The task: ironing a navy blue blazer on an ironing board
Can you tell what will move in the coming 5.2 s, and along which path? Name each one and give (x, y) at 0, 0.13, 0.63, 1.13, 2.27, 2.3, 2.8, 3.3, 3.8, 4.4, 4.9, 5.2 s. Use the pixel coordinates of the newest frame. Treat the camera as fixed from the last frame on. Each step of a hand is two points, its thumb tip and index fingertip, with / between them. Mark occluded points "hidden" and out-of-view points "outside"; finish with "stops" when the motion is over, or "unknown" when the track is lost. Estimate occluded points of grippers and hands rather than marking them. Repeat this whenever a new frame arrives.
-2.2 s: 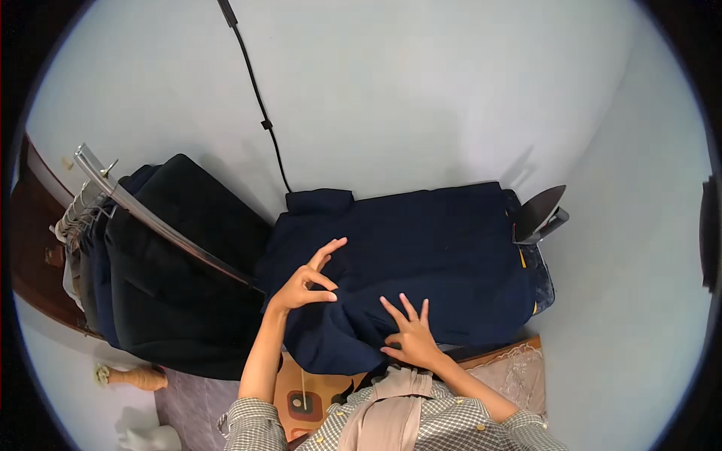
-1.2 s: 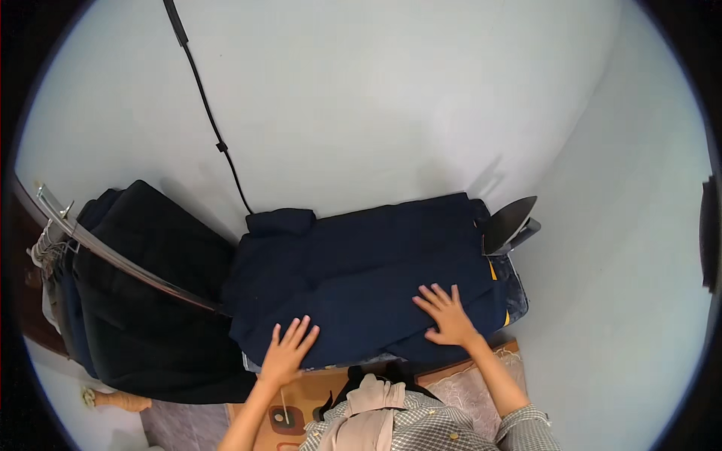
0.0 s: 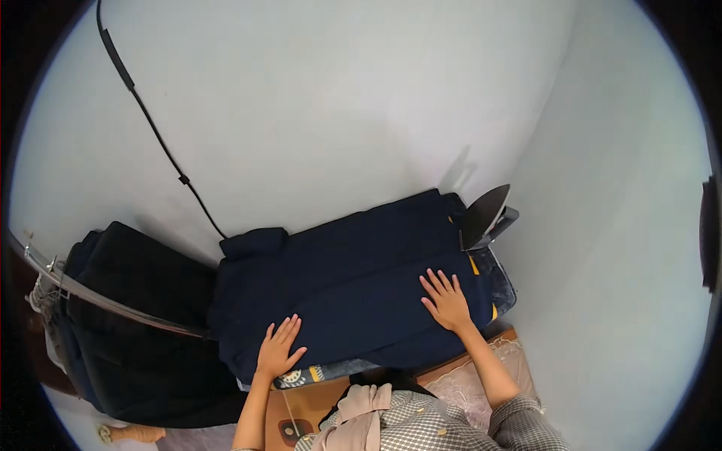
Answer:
grey and silver electric iron: (486, 221) (486, 221) (486, 221) (441, 279) (429, 298) (423, 296) (351, 313) (421, 279) (348, 311) (405, 306) (387, 328) (445, 306)
left hand: (306, 349)/(299, 320) (303, 350)/(297, 322) (287, 369)/(272, 343) (278, 356)/(269, 333) stops
right hand: (422, 300)/(422, 277) (448, 294)/(451, 274) (495, 220)/(506, 219) (469, 262)/(466, 252) (449, 286)/(444, 273) (447, 284)/(441, 272) (382, 300)/(374, 293) (443, 269)/(436, 258) (373, 296)/(363, 289) (420, 289)/(413, 285) (409, 310)/(403, 309) (464, 289)/(459, 285)

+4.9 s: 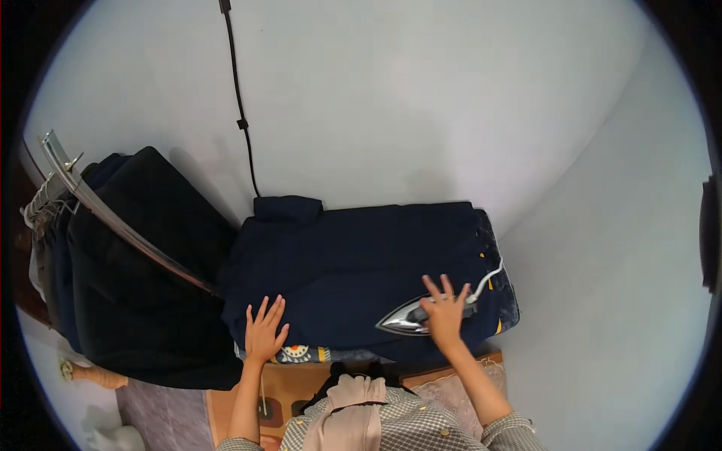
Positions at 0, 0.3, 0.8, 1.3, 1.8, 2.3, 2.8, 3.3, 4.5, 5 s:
grey and silver electric iron: (423, 316) (468, 307) (373, 327) (461, 298) (376, 324) (455, 300) (368, 324) (446, 288) (389, 294) (315, 320)
left hand: (286, 326)/(282, 300) (289, 327)/(285, 302) (291, 325)/(286, 301) (288, 327)/(285, 303) (290, 325)/(286, 302) (290, 324)/(287, 302) (291, 324)/(289, 301) (287, 324)/(286, 302) (276, 320)/(277, 302) (265, 313)/(269, 300)
right hand: (427, 308)/(422, 306) (478, 300)/(476, 295) (370, 320)/(364, 312) (465, 292)/(465, 278) (371, 319)/(369, 317) (457, 298)/(459, 284) (364, 317)/(362, 315) (453, 274)/(448, 269) (384, 280)/(381, 276) (296, 317)/(297, 308)

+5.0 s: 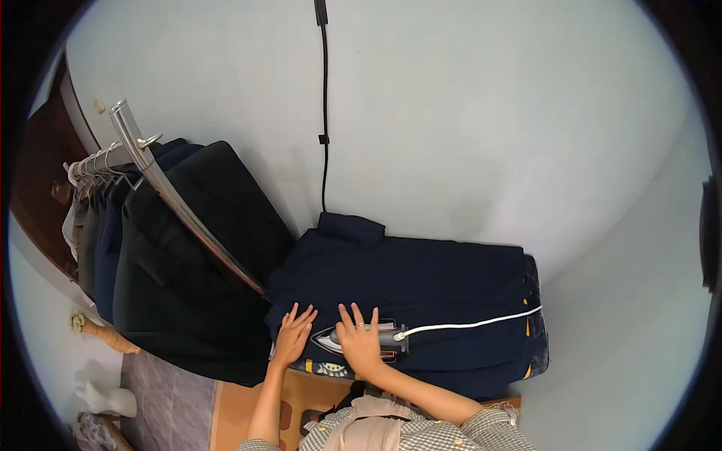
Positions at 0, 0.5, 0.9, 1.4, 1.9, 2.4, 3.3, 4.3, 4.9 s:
grey and silver electric iron: (360, 339) (437, 338) (379, 344) (417, 343) (426, 343) (392, 347) (364, 350) (396, 355) (473, 349)
right hand: (342, 334)/(343, 326) (438, 329)/(432, 322) (369, 335)/(369, 329) (418, 336)/(413, 325) (429, 338)/(418, 330) (395, 340)/(381, 326) (352, 346)/(347, 335) (384, 350)/(376, 344) (482, 339)/(476, 336)

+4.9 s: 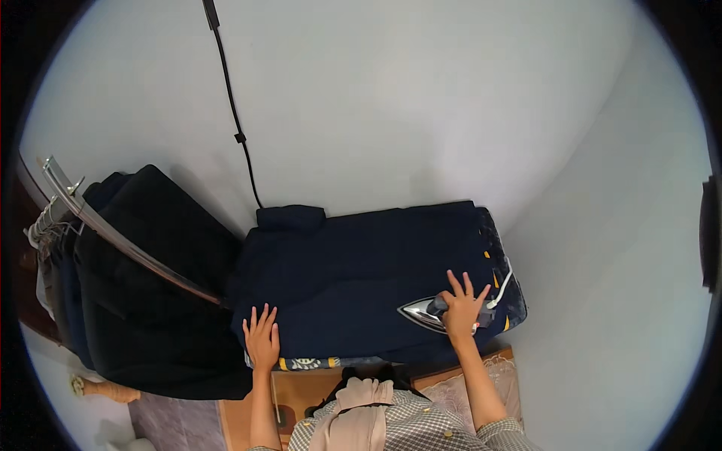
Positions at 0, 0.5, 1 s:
grey and silver electric iron: (442, 313) (366, 323) (469, 278)
right hand: (449, 302)/(442, 300) (352, 317)/(354, 318) (474, 272)/(472, 257)

